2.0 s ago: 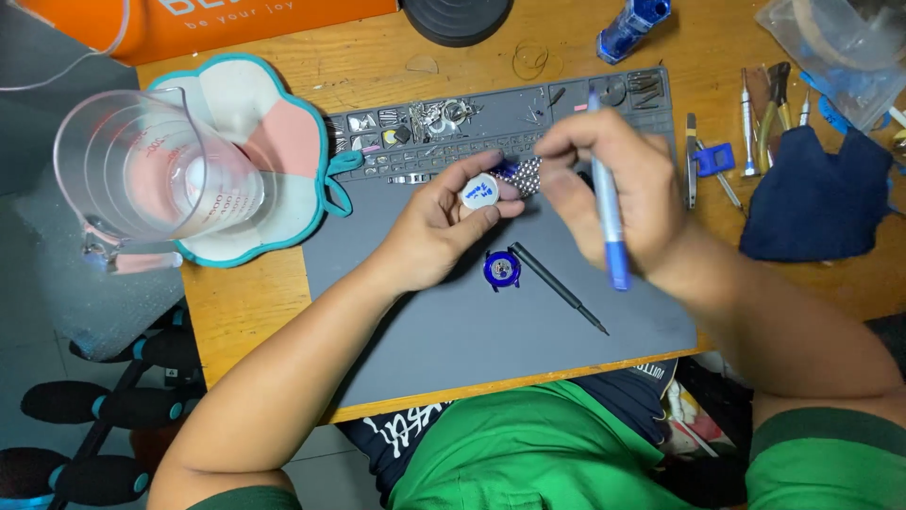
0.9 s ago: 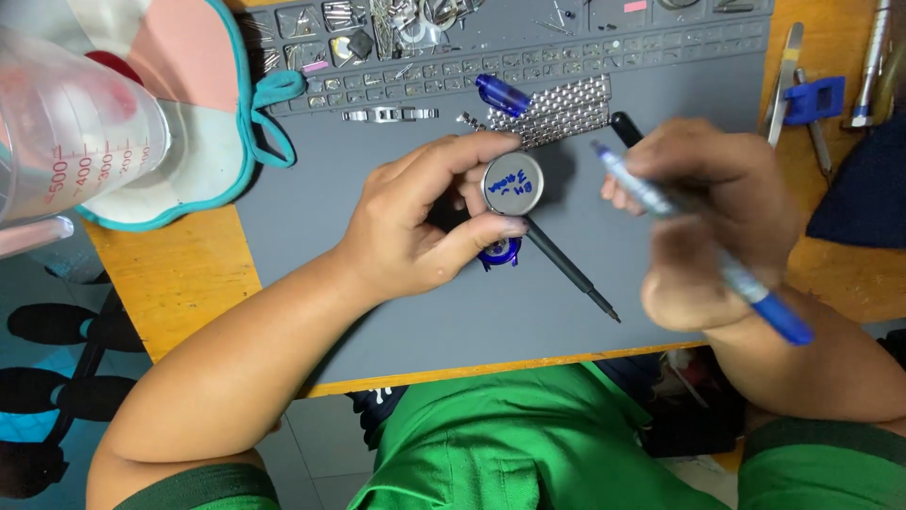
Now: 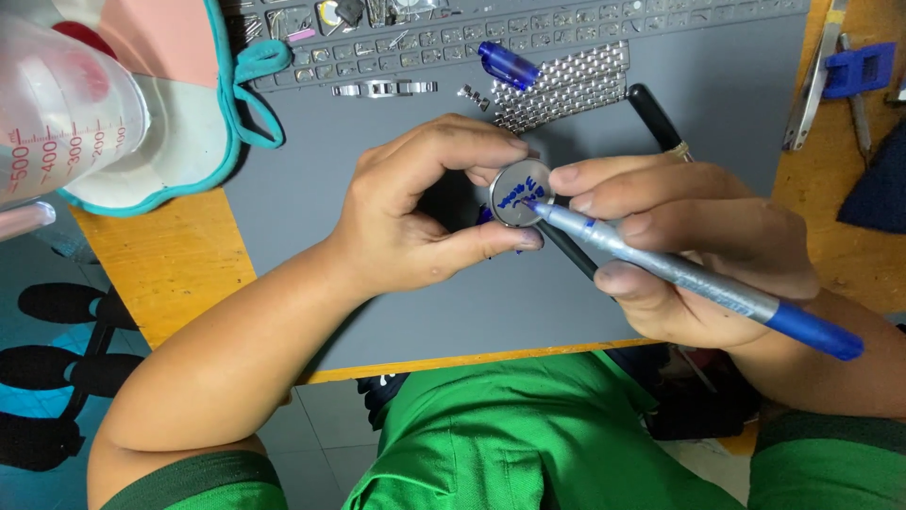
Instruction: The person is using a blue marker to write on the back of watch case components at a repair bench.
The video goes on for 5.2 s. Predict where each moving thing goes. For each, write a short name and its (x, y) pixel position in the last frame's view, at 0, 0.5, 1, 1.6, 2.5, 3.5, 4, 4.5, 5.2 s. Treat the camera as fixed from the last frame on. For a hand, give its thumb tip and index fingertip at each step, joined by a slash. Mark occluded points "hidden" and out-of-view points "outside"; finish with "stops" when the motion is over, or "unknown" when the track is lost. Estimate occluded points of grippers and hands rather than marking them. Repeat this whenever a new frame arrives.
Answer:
blue and silver marker: (691, 278) (670, 273) (665, 277) (654, 285) (695, 263) (677, 270) (655, 274) (645, 271) (657, 262)
round steel watch case back: (522, 193) (531, 195) (533, 196) (532, 195) (543, 208) (530, 216) (528, 218) (517, 222) (515, 203)
left hand: (535, 248)/(516, 151) (538, 248)/(528, 155) (539, 245)/(528, 161) (538, 244)/(529, 160) (538, 253)/(549, 165) (522, 266)/(533, 169) (514, 261)/(540, 179) (506, 260)/(531, 190) (489, 202)/(552, 196)
right hand: (609, 275)/(632, 226) (586, 262)/(610, 227) (581, 266)/(590, 233) (573, 265)/(580, 234) (594, 264)/(594, 222) (592, 280)/(593, 232) (590, 282)/(595, 232) (585, 288)/(595, 229) (588, 258)/(605, 222)

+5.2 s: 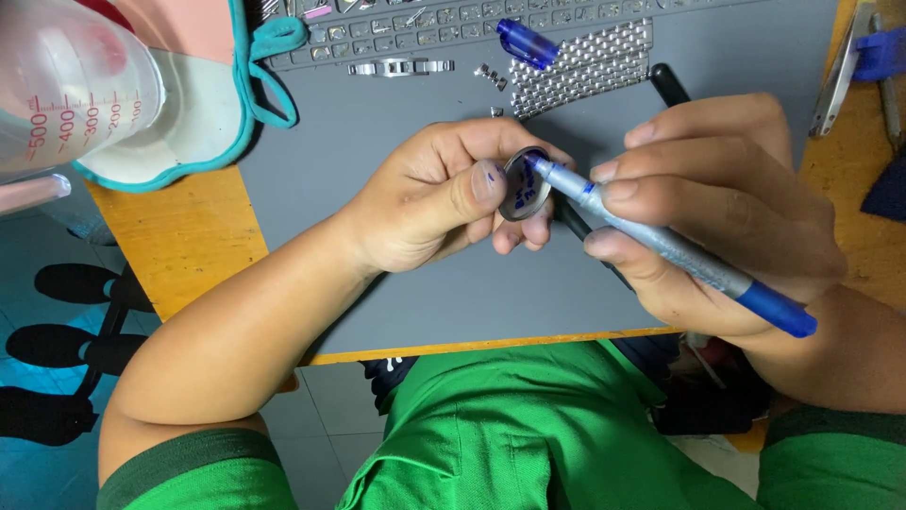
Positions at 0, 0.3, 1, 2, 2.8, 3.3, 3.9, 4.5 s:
blue and silver marker: (668, 244) (678, 238) (666, 242) (715, 240) (730, 209) (721, 207) (720, 215) (728, 207)
round steel watch case back: (525, 183) (525, 176) (528, 169) (548, 164) (555, 172) (560, 182) stops
left hand: (498, 180)/(563, 178) (500, 173)/(554, 175) (504, 154)/(566, 164) (527, 184)/(569, 129) (543, 210)/(572, 133) (552, 209)/(576, 141) (557, 213)/(570, 137) (553, 213)/(565, 136)
right hand: (597, 239)/(616, 203) (599, 228)/(620, 196) (582, 231)/(600, 204) (606, 223)/(612, 186) (612, 197)/(618, 167) (606, 193)/(614, 160) (598, 209)/(610, 167) (609, 213)/(614, 170)

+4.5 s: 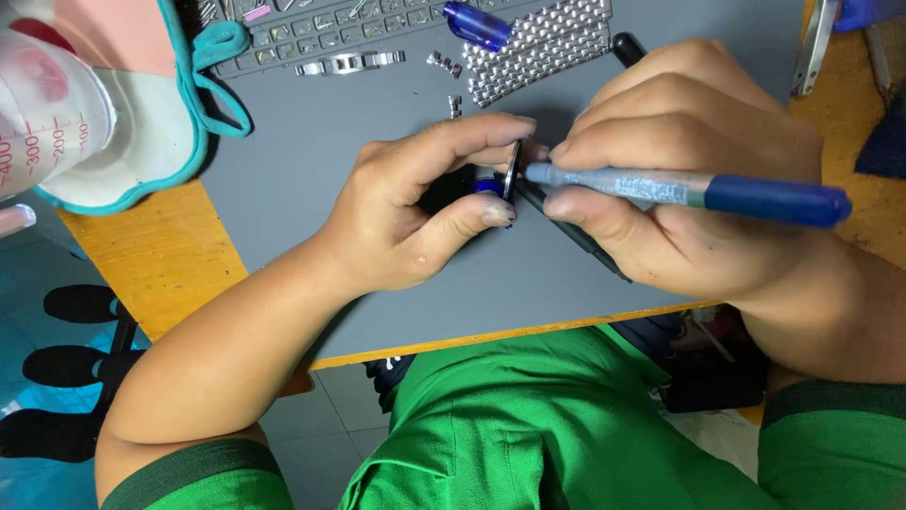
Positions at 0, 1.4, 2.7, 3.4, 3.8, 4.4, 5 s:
blue and silver marker: (679, 188) (662, 233) (630, 257) (629, 258) (625, 262) (697, 260) (651, 25)
round steel watch case back: (512, 170) (498, 163) (482, 165) (486, 176) (487, 179) (484, 168) (364, 68)
left hand: (508, 206)/(514, 124) (472, 173)/(521, 133) (446, 160)/(519, 138) (447, 168)/(522, 154) (452, 169)/(526, 161) (447, 162)/(523, 144) (343, 102)/(353, 27)
right hand: (556, 205)/(562, 157) (550, 208)/(565, 168) (530, 208)/(558, 196) (530, 210)/(553, 204) (533, 212)/(554, 206) (594, 238)/(606, 199) (597, 37)/(593, 51)

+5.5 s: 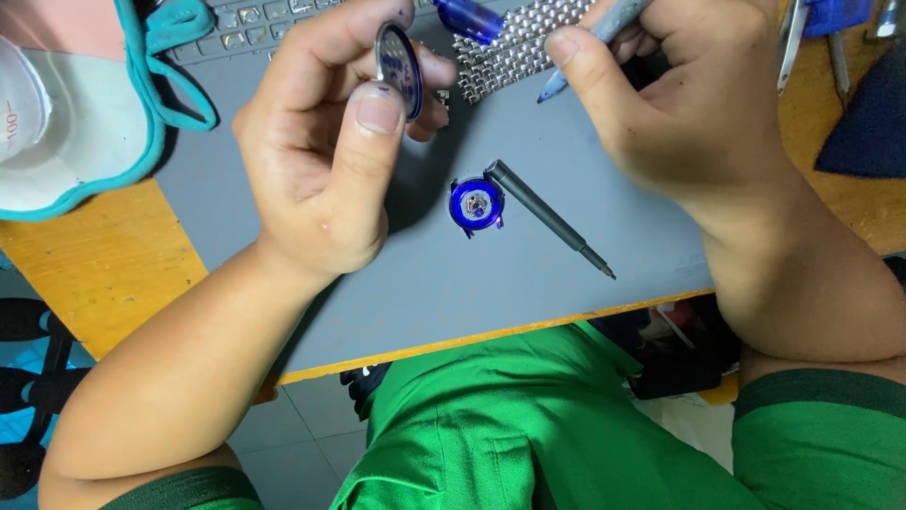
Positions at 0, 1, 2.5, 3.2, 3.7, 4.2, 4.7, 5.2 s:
blue and silver marker: (612, 24) (697, 37) (627, 238) (626, 238) (626, 234) (619, 241) (618, 252) (611, 259)
round steel watch case back: (398, 71) (449, 98) (496, 150) (496, 148) (493, 143) (491, 153) (494, 161) (494, 169)
left hand: (382, 99)/(393, 19) (429, 130)/(451, 43) (471, 174)/(508, 100) (476, 167)/(510, 105) (466, 161)/(508, 101) (461, 161)/(511, 112) (461, 154)/(518, 127) (464, 151)/(523, 145)
right hand: (569, 36)/(586, 43) (695, 47)/(649, 61) (553, 191)/(563, 173) (553, 188)/(556, 175) (555, 183)/(553, 173) (547, 194)/(550, 179) (544, 193)/(552, 189) (537, 211)/(545, 201)

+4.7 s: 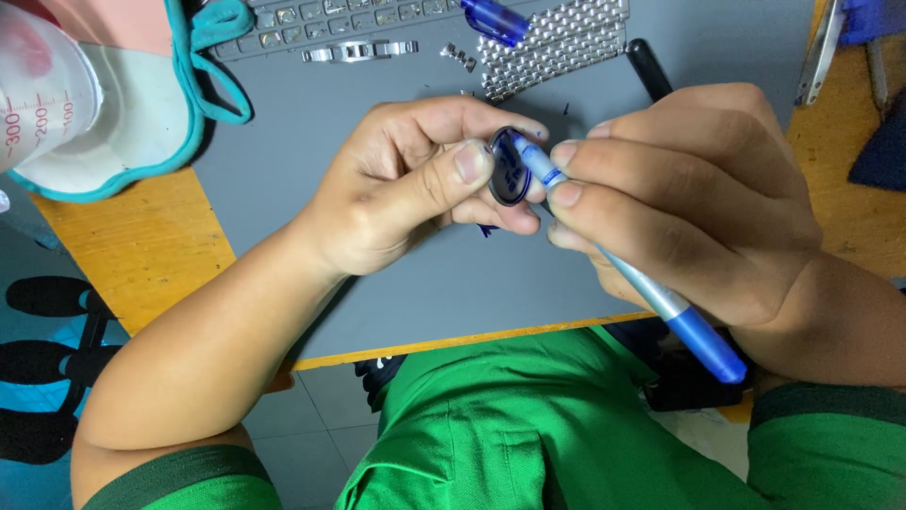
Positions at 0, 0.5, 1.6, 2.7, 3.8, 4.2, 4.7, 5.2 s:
blue and silver marker: (627, 259) (620, 265) (649, 275) (650, 305) (707, 279) (702, 261) (739, 211) (768, 215)
round steel watch case back: (510, 166) (510, 173) (504, 185) (503, 219) (534, 212) (529, 197) (535, 221) (545, 235)
left hand: (477, 159)/(535, 134) (481, 156)/(540, 151) (473, 156)/(541, 176) (479, 180)/(547, 216) (509, 240)/(555, 172) (506, 223)/(548, 147) (505, 245)/(549, 189) (512, 269)/(540, 240)
right hand: (557, 198)/(565, 195) (549, 215)/(557, 206) (573, 233)/(573, 222) (579, 282)/(559, 264) (591, 259)/(593, 234) (588, 238)/(593, 218) (609, 211)/(616, 195) (628, 246)/(628, 206)

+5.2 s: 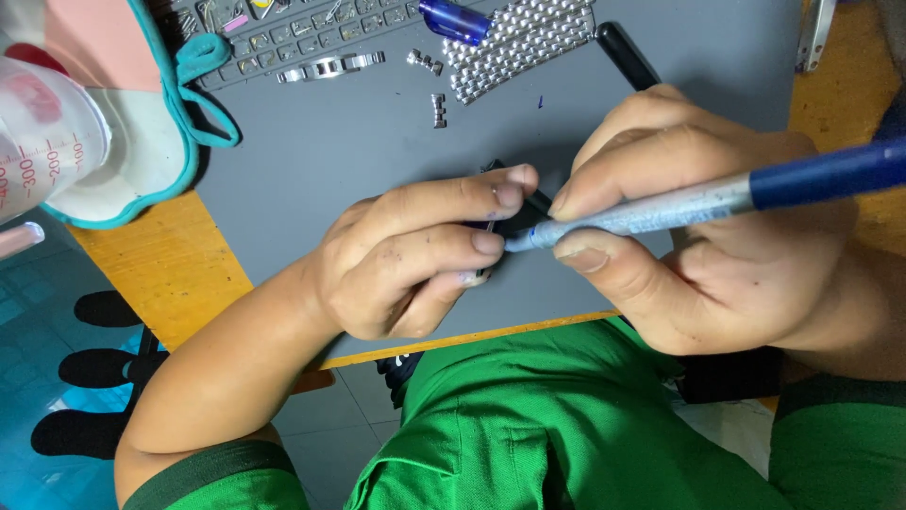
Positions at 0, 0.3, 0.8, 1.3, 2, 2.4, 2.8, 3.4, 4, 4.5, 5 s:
blue and silver marker: (711, 200) (714, 221) (704, 185) (675, 230) (645, 211) (643, 196) (648, 192) (634, 207) (614, 218) (612, 220) (621, 230)
round steel watch case back: (490, 234) (490, 237) (492, 228) (483, 213) (479, 193) (478, 172) (480, 163) (473, 162) (475, 162) (466, 155) (468, 164)
left hand: (458, 269)/(486, 238) (462, 270)/(490, 236) (463, 262)/(495, 228) (459, 243)/(490, 194) (461, 226)/(487, 158) (462, 204)/(478, 126) (463, 196)/(477, 116) (454, 185)/(476, 113) (454, 181)/(478, 110) (434, 158)/(483, 110) (433, 163)/(498, 119)
right hand: (573, 240)/(572, 199) (564, 252)/(570, 213) (564, 228)/(565, 188) (550, 216)/(555, 183) (531, 197)/(547, 164) (533, 179)/(543, 150) (533, 176)/(547, 149) (526, 181)/(540, 154) (518, 188)/(530, 165) (509, 176)/(533, 173) (525, 188)/(537, 172)

